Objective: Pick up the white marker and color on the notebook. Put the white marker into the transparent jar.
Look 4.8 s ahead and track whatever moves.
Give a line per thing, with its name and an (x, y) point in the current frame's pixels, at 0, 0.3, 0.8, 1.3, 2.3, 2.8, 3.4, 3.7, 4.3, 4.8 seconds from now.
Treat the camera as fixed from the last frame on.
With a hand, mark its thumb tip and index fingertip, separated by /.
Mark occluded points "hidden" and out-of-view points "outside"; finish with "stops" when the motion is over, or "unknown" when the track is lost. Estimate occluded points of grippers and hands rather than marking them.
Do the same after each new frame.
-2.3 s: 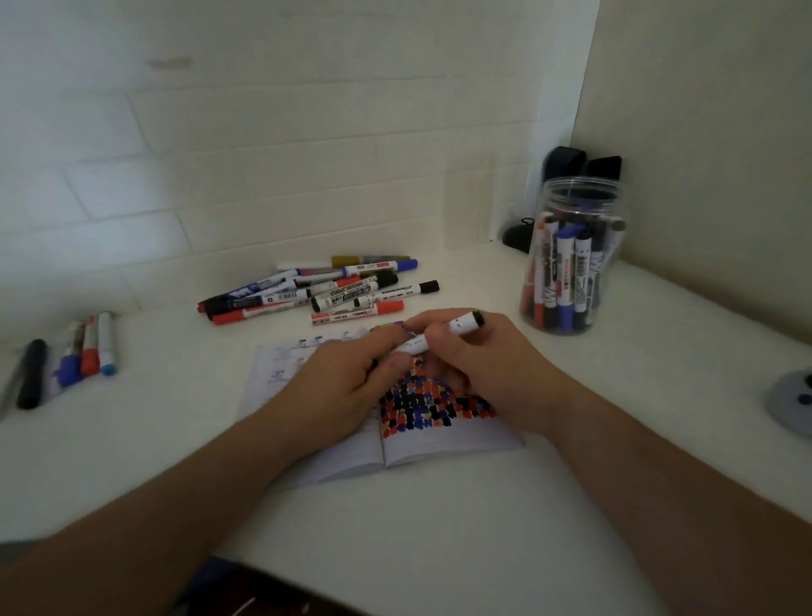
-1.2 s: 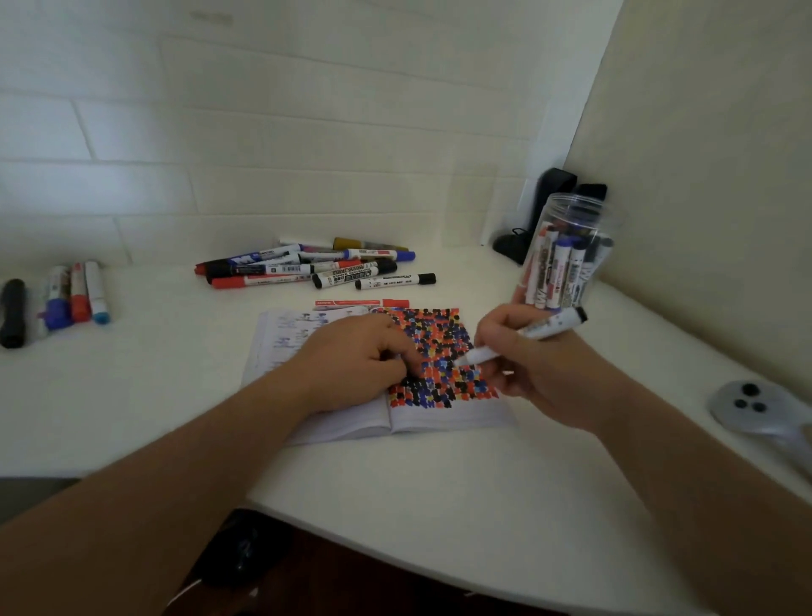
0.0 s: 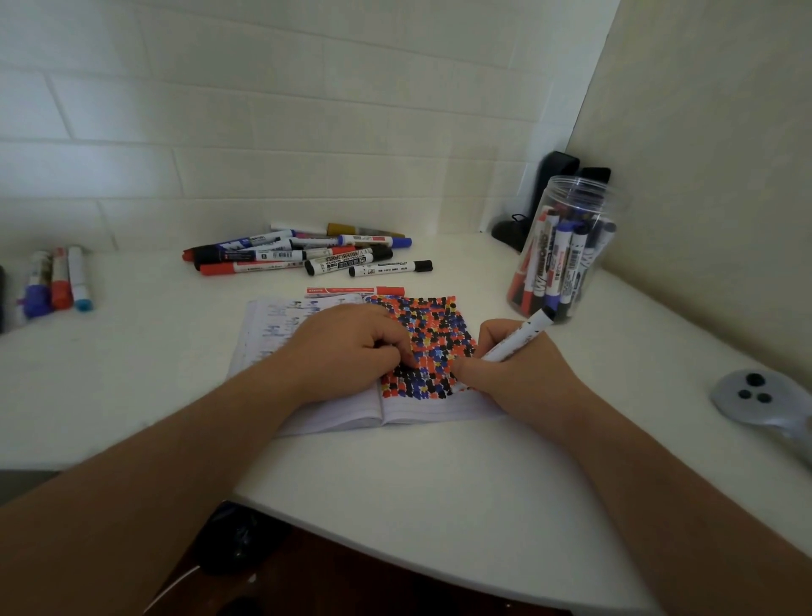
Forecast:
white marker with black cap: (509, 345) (508, 343) (512, 340) (527, 329) (461, 333) (446, 334) (560, 274) (709, 89) (618, 182) hidden
left hand: (397, 342)/(418, 355) (398, 342)/(419, 355) (397, 342)/(418, 356) (391, 323)/(422, 312) (410, 349)/(422, 324) (403, 347)/(417, 323) (405, 324)/(410, 321) (407, 334)/(414, 326) (404, 338)/(414, 328) (401, 338)/(413, 326)
right hand: (453, 362)/(487, 368) (457, 363)/(492, 367) (458, 360)/(492, 365) (464, 333)/(491, 341) (471, 327)/(463, 326) (466, 325)/(471, 330) (543, 301)/(572, 193) (689, 106)/outside (621, 178)/(622, 123) (633, 175)/(629, 177)

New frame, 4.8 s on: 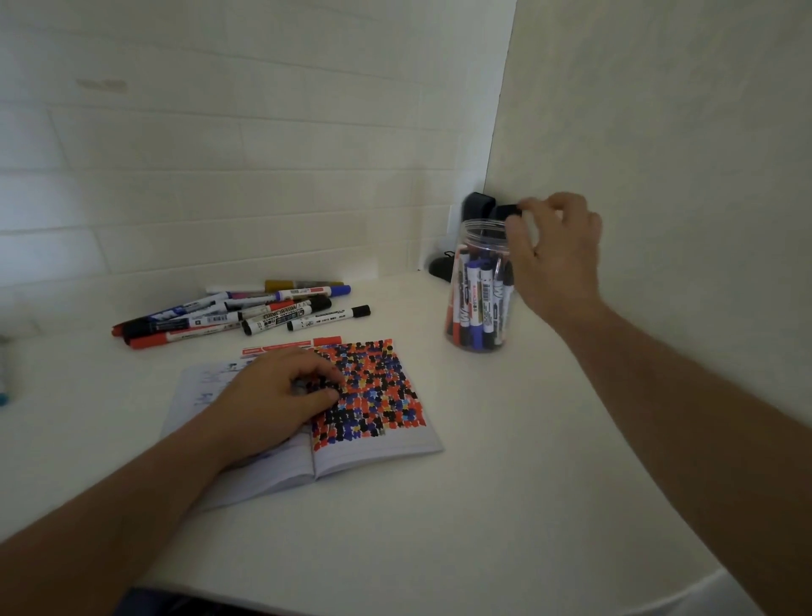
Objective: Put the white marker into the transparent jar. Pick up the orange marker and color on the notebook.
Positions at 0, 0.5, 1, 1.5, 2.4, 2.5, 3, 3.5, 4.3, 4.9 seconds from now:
orange marker: (292, 347) (318, 342) (293, 298) (407, 317) (392, 365) (420, 343) (448, 370) (437, 374) stops
left hand: (335, 388)/(345, 375) (330, 370)/(328, 353) (281, 303)/(275, 306) (342, 336)/(355, 338) (340, 387)/(344, 365) (340, 391)/(350, 368) (361, 406)/(355, 400) stops
right hand: (520, 219)/(521, 218) (385, 356)/(388, 314) (384, 348)/(385, 318) (399, 327)/(392, 302) (370, 395)/(396, 369) (427, 363)/(418, 362) (399, 396)/(409, 390) (393, 395)/(418, 401) stops

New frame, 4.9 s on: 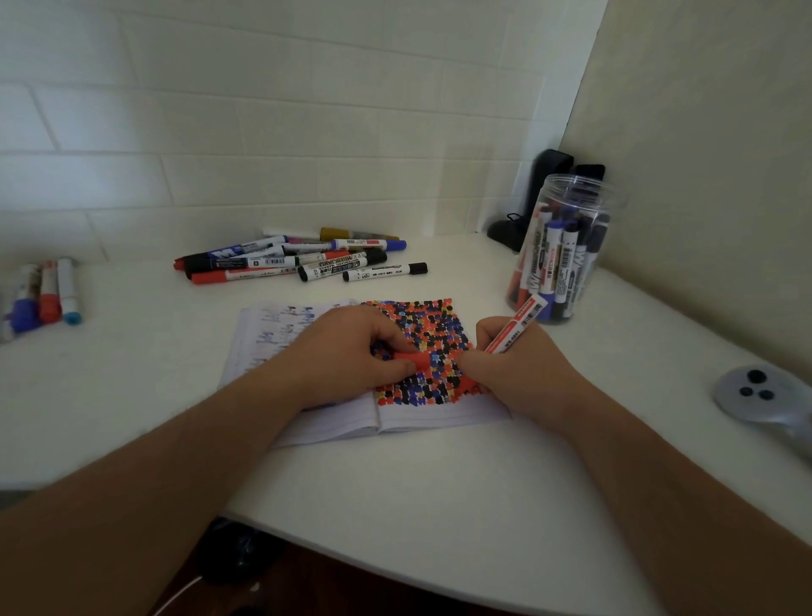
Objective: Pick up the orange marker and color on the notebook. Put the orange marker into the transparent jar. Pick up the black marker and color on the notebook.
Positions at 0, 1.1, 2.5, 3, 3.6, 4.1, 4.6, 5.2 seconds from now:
orange marker: (504, 339) (462, 334) (525, 295) (677, 132) hidden hidden hidden hidden
slim black-capped marker with printed label: (384, 272) (384, 272) (384, 272) (384, 272) (384, 272) (384, 272) (382, 271) (500, 280)
left hand: (424, 363)/(419, 355) (409, 343)/(421, 333) (401, 301)/(406, 328) (417, 351)/(416, 346) (415, 354)/(414, 346) (360, 290)/(362, 276) (363, 275)/(352, 273) (434, 309)/(442, 313)
right hand: (461, 358)/(491, 365) (494, 295)/(444, 329) (500, 331)/(546, 234) (694, 108)/(750, 68) (602, 181)/(605, 196) (453, 293)/(453, 278) (457, 288)/(452, 275) (494, 261)/(487, 237)

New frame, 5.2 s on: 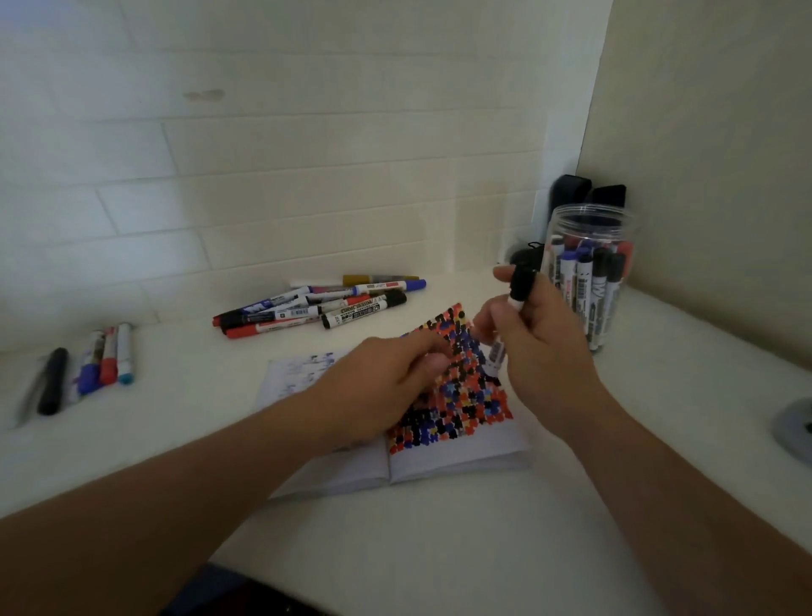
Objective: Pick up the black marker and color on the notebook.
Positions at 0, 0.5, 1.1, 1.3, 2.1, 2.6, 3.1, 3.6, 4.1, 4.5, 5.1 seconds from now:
slim black-capped marker with printed label: (509, 319) (426, 373) (594, 279) (571, 342) (536, 386) (538, 385) (537, 385) (536, 386) (543, 373) (507, 384) (472, 385)
left hand: (441, 353)/(452, 355) (431, 383)/(423, 378) (433, 407)/(441, 390) (434, 409)/(441, 391) (434, 410)/(441, 393) (435, 411)/(440, 393) (434, 412)/(440, 394) (435, 410)/(440, 394) (434, 400)/(447, 383) (432, 397)/(446, 379) (415, 393)/(432, 374)
right hand: (499, 302)/(489, 278) (422, 390)/(425, 387) (562, 276)/(555, 245) (513, 343)/(527, 356) (480, 402)/(515, 412) (484, 403)/(516, 411) (484, 403)/(513, 411) (482, 400)/(514, 408) (492, 374)/(509, 379) (508, 367)/(483, 382) (509, 361)/(470, 373)

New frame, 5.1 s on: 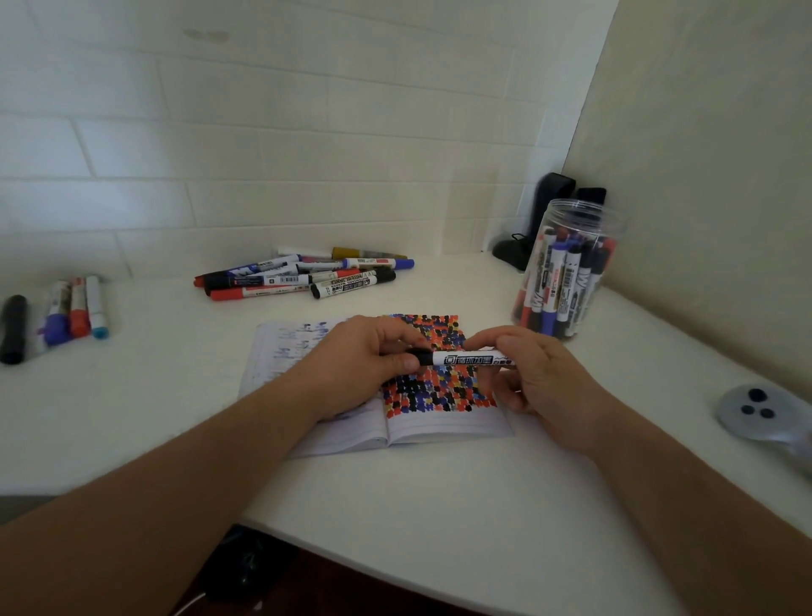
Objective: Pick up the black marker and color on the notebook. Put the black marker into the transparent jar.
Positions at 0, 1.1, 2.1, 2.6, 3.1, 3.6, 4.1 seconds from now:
slim black-capped marker with printed label: (466, 359) (675, 139) hidden hidden hidden hidden hidden
thick black-capped marker: (353, 282) (353, 282) (353, 282) (353, 282) (381, 258) (514, 268) (431, 363)
left hand: (410, 364)/(428, 347) (429, 343)/(432, 338) (432, 368)/(429, 354) (340, 282)/(331, 271) (370, 263)/(353, 278) (448, 309)/(450, 323) (434, 354)/(424, 358)
right hand: (502, 338)/(467, 347) (669, 113)/(719, 65) (475, 309)/(469, 295) (478, 309)/(466, 300) (480, 302)/(467, 292) (509, 283)/(491, 268) (422, 372)/(420, 368)

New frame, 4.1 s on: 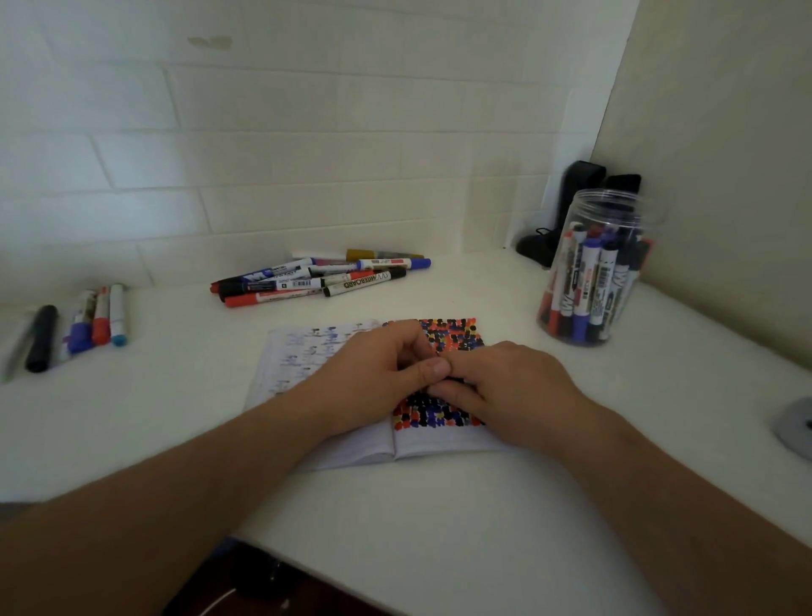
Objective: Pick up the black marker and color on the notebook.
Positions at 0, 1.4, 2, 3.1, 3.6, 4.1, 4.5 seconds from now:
thick black-capped marker: (444, 370) (567, 361) (549, 368) (552, 366) (551, 366) (542, 356) (502, 363)
left hand: (445, 361)/(434, 365) (450, 389)/(454, 371) (451, 391)/(453, 374) (449, 390)/(453, 372) (450, 388)/(453, 370) (435, 363)/(453, 352) (440, 369)/(456, 356)
right hand: (431, 380)/(432, 375) (509, 377)/(524, 386) (500, 387)/(526, 394) (500, 389)/(529, 394) (504, 388)/(534, 392) (519, 348)/(507, 355) (527, 337)/(480, 357)

